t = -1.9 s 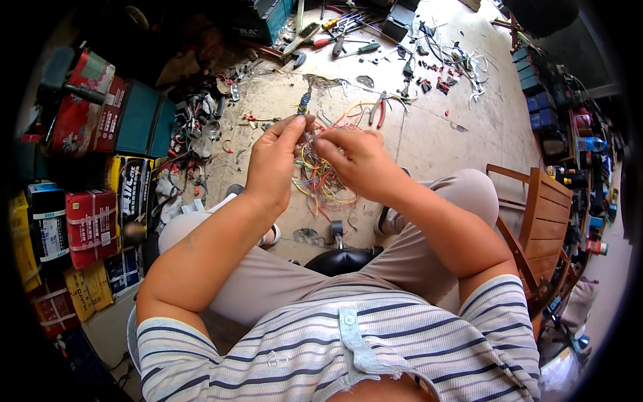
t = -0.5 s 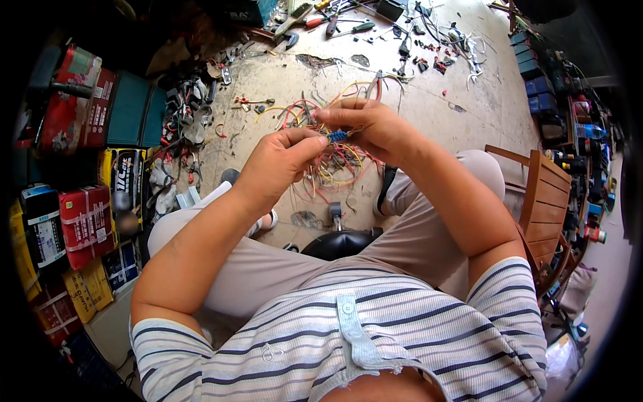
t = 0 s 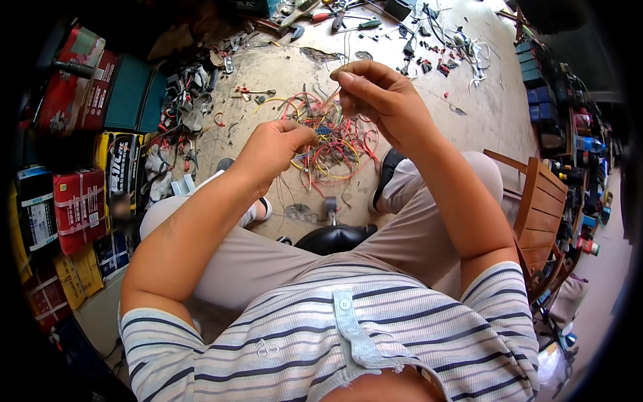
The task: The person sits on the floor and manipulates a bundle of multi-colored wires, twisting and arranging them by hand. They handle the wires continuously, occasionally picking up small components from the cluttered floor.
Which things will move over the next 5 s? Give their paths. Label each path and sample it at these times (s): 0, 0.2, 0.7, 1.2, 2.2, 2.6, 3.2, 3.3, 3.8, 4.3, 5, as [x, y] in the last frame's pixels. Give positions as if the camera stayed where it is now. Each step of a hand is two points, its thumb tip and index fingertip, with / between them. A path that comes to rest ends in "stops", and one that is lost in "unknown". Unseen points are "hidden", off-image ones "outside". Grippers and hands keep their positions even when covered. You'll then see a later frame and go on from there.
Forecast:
small blue circuit board with thin yellow wires: [323, 131] [307, 113] [286, 86] [274, 72] [319, 104] [322, 112] stops
left hand: [313, 133]/[315, 143] [299, 113]/[299, 124] [279, 90]/[286, 97] [264, 80]/[273, 85] [307, 108]/[314, 116] [316, 115]/[320, 123] [317, 117]/[322, 127] [317, 122]/[321, 133] [317, 123]/[320, 135] [315, 116]/[323, 127] [310, 117]/[316, 126]
right hand: [347, 79]/[337, 80] [352, 95]/[323, 105] [339, 133]/[304, 141] [319, 144]/[317, 143] [341, 101]/[338, 97] [334, 107]/[330, 101] [333, 111]/[332, 103] [334, 113]/[333, 104] [332, 113]/[333, 106] [331, 120]/[328, 111] [331, 116]/[329, 103]

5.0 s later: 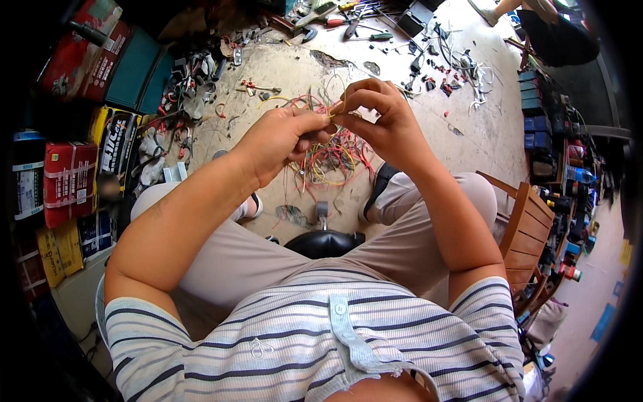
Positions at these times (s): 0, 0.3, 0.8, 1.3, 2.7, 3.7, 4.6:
small blue circuit board with thin yellow wires: [335, 119] [340, 115] [326, 124] [333, 121] [320, 87] [339, 89] [335, 66]
left hand: [323, 119]/[327, 129] [324, 116]/[330, 130] [329, 120]/[328, 133] [324, 122]/[322, 137] [302, 92]/[308, 99] [322, 92]/[324, 91] [323, 75]/[326, 75]
right hand: [344, 120]/[344, 107] [349, 122]/[345, 99] [340, 132]/[339, 117] [340, 123]/[340, 115] [333, 100]/[329, 94] [346, 102]/[348, 92] [370, 123]/[368, 118]

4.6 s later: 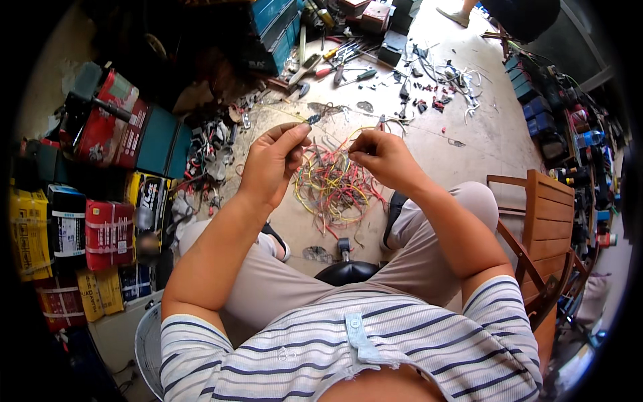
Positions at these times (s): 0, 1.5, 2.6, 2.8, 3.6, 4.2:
small blue circuit board with thin yellow wires: [313, 120] [319, 153] [307, 137] [311, 138] [344, 184] [304, 143]
left hand: [302, 130]/[305, 129] [316, 155]/[316, 147] [295, 145]/[297, 143] [296, 146]/[300, 146] [326, 194]/[336, 188] [292, 153]/[294, 151]
right hand: [356, 158]/[354, 154] [326, 146]/[317, 163] [331, 177]/[331, 173] [333, 174]/[333, 170] [347, 144]/[346, 140] [345, 167]/[343, 165]

